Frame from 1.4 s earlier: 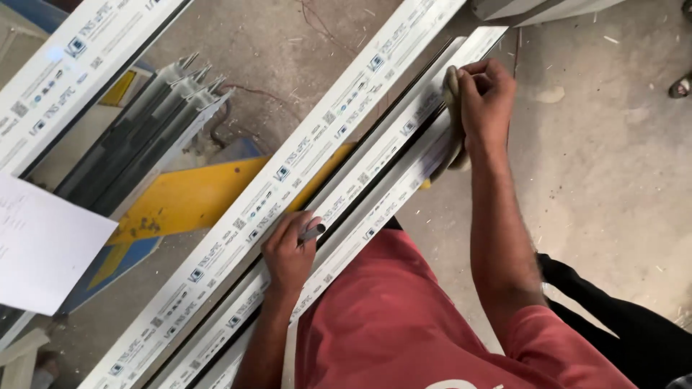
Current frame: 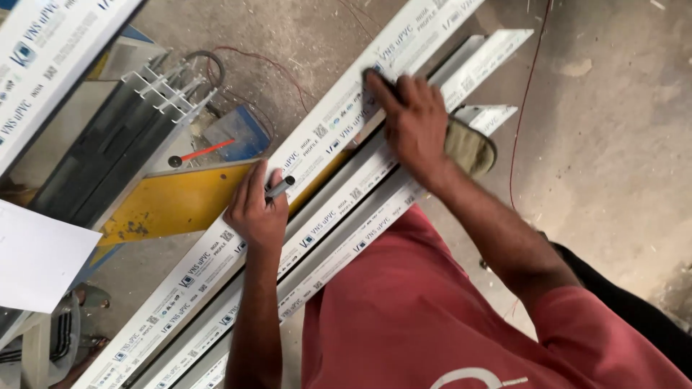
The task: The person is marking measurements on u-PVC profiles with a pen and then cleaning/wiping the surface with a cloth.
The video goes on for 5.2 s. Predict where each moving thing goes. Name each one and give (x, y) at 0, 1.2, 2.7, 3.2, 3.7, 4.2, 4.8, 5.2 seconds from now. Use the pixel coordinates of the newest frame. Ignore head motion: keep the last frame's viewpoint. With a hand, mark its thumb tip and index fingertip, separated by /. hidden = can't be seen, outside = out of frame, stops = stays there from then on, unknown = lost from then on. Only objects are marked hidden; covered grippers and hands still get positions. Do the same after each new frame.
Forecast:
olive green cloth: (463, 143) (450, 181) (456, 156) (439, 172) (454, 157) (455, 157) (446, 171) (457, 169)
long white uPVC profile: (259, 200) (240, 228) (242, 224) (250, 218) (249, 218) (248, 213) (253, 211) (256, 213)
left hand: (277, 170)/(264, 161) (271, 182)/(257, 167) (264, 184)/(262, 177) stops
right hand: (385, 119)/(360, 95) (379, 141)/(353, 110) (376, 84)/(366, 79) (365, 90)/(355, 89) (373, 81)/(367, 88) (374, 79)/(362, 84) (366, 103)/(357, 100) (381, 85)/(373, 85)

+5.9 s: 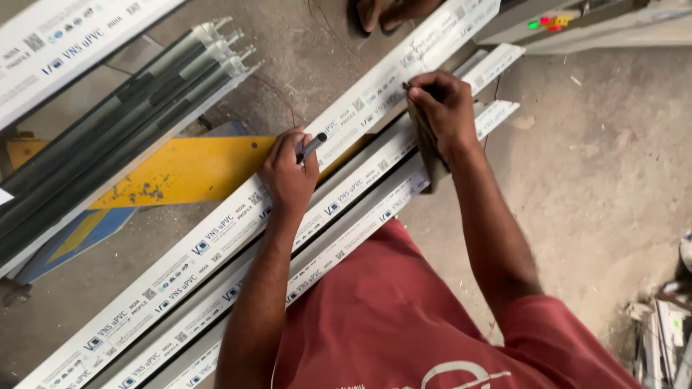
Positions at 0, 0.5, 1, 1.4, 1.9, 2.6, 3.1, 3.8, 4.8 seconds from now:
olive green cloth: (428, 146) (412, 165) (443, 139) (481, 140) (475, 143) (452, 127) (494, 121) (496, 122) (485, 131)
gray marker pen: (311, 146) (360, 153) (360, 134) (349, 127) (340, 128) stops
long white uPVC profile: (255, 201) (258, 199) (258, 199) (262, 208) (255, 217) (256, 207) (257, 205) (259, 209) (257, 201)
left hand: (308, 135)/(306, 132) (389, 158)/(382, 156) (372, 132)/(364, 128) (341, 108)/(331, 101) (338, 106)/(330, 102) stops
right hand: (413, 91)/(411, 87) (410, 127)/(404, 124) (445, 118)/(435, 97) (419, 112)/(408, 86) (414, 117)/(402, 89) (443, 83)/(445, 79) (431, 100)/(414, 71) (435, 100)/(414, 77) (414, 107)/(392, 87)

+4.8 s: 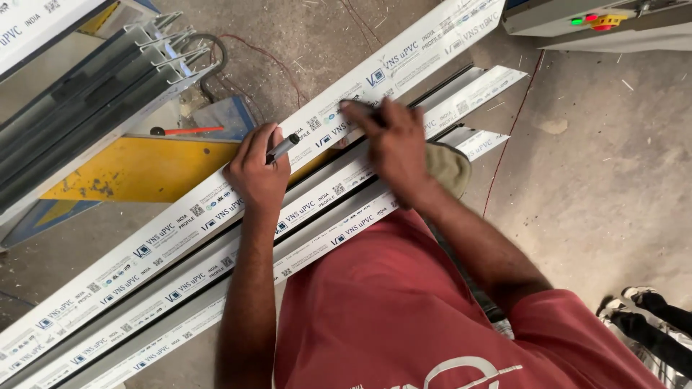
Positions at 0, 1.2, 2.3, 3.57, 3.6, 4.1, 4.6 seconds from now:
olive green cloth: (446, 168) (443, 176) (443, 170) (466, 157) (457, 163) (447, 164) (423, 182)
long white uPVC profile: (227, 194) (220, 201) (191, 225) (195, 220) (191, 221) (171, 238) (191, 229)
left hand: (276, 127)/(271, 120) (273, 133)/(269, 128) (277, 143)/(270, 133) (268, 141)/(262, 134) (268, 141)/(261, 135) (271, 152)/(260, 144) (271, 150)/(262, 138)
right hand: (372, 129)/(345, 107) (386, 140)/(362, 112) (376, 128)/(361, 105) (395, 110)/(375, 85) (381, 120)/(362, 98) (385, 129)/(363, 113) (353, 157)/(328, 141)

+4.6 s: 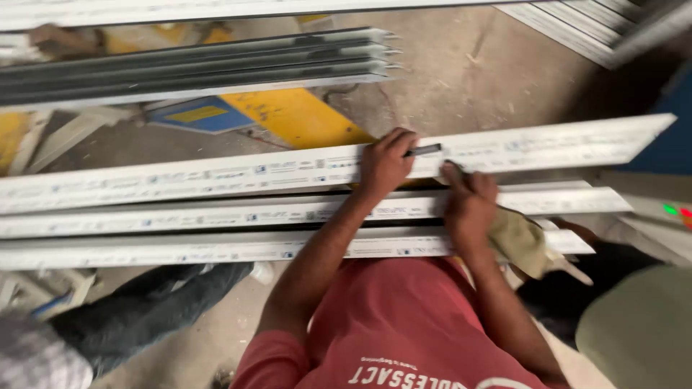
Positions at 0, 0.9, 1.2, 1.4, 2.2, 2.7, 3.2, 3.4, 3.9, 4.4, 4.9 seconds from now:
olive green cloth: (519, 238) (526, 241) (484, 224) (554, 253) (469, 155) (489, 231) (494, 213) (537, 312) (512, 243) (486, 232) (517, 227)
gray marker pen: (424, 150) (413, 151) (435, 188) (404, 178) (339, 154) (322, 161) (298, 142) (292, 132) (303, 139) (366, 155) (362, 154)
long white uPVC profile: (324, 169) (343, 168) (346, 164) (351, 164) (207, 168) (192, 164) (255, 159) (262, 159) (294, 159) (301, 155) (301, 153)
left hand: (413, 149)/(416, 137) (419, 140)/(419, 136) (453, 192)/(436, 194) (397, 193)/(402, 156) (324, 164)/(314, 140) (298, 143)/(294, 134) (288, 144)/(290, 132) (295, 141)/(283, 133) (303, 133)/(300, 132) (369, 141)/(349, 147) (368, 139)/(349, 145)
right hand: (468, 190)/(458, 167) (466, 190)/(461, 166) (505, 212)/(498, 204) (596, 249)/(596, 235) (459, 171)/(460, 154) (445, 161)/(453, 148) (515, 215)/(530, 205) (587, 341)/(623, 356) (534, 222)/(546, 213) (475, 194)/(475, 155) (484, 190)/(482, 152)

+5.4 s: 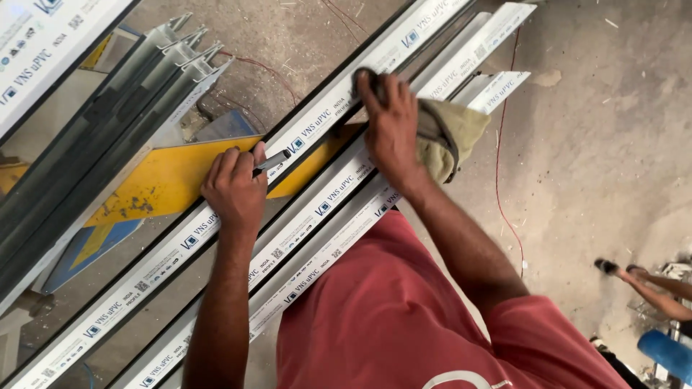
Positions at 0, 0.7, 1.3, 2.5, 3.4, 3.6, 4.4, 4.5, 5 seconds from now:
olive green cloth: (443, 135) (436, 145) (454, 128) (441, 146) (457, 129) (458, 132) (458, 127) (436, 152) (429, 201)
gray marker pen: (272, 161) (272, 162) (271, 159) (270, 160) (269, 160) (272, 160) (268, 160) (268, 160) (349, 212)
long white uPVC profile: (208, 221) (206, 223) (205, 218) (207, 214) (209, 211) (208, 210) (206, 201) (205, 202) (222, 190)
left hand: (260, 144)/(249, 167) (259, 144)/(249, 165) (258, 146)/(248, 167) (258, 148)/(248, 167) (255, 149)/(246, 167) (256, 149)/(247, 167) (255, 152)/(247, 167) (255, 155)/(246, 170) (353, 204)/(332, 190)
right hand: (389, 93)/(366, 64) (388, 99)/(364, 71) (393, 85)/(383, 56) (383, 110)/(361, 87) (396, 87)/(377, 66) (394, 94)/(373, 74) (389, 70)/(371, 48) (359, 117)/(338, 102) (464, 146)/(465, 114)

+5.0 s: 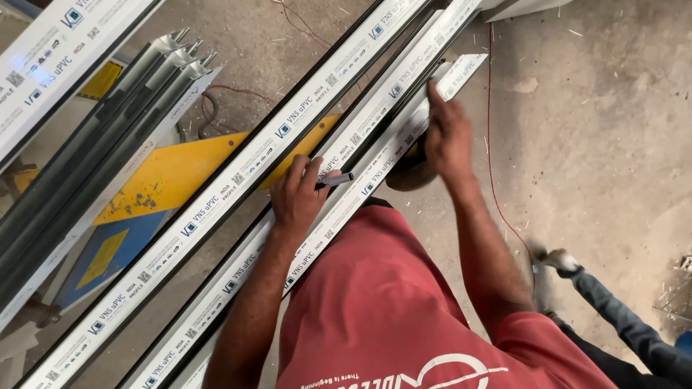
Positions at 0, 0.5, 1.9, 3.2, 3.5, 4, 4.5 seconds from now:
olive green cloth: (411, 168) (444, 107) (427, 150) (385, 182) (343, 193) (328, 174) (267, 99)
gray marker pen: (335, 179) (333, 180) (344, 209) (248, 167) (263, 158) (232, 34) hidden
left hand: (338, 171)/(318, 160) (338, 164)/(315, 152) (348, 188)/(332, 175) (266, 162)/(263, 161) (279, 152)/(286, 123) (123, 203)/(60, 195) outside
right hand: (435, 111)/(431, 81) (413, 103)/(405, 90) (400, 177)/(388, 146) (386, 147)/(383, 118) (311, 156)/(307, 156) (252, 74)/(253, 84) outside

